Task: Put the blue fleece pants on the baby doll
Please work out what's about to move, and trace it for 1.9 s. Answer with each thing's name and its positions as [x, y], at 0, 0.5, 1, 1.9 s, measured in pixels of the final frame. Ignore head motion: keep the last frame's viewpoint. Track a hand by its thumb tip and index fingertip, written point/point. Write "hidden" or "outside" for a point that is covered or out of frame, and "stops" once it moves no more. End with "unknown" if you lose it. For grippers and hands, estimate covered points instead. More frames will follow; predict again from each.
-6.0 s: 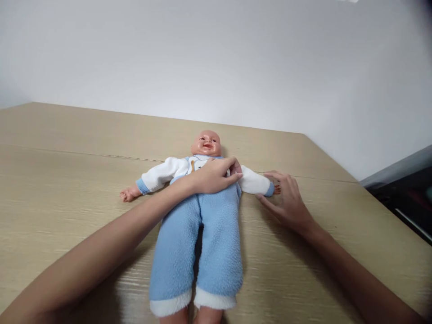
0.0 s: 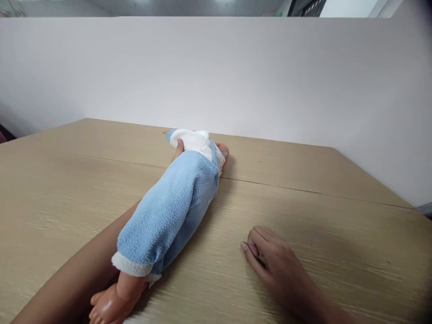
right hand: [248, 244]/[258, 259] [251, 245]/[261, 256] [254, 251]/[260, 255] [258, 239]/[257, 238]

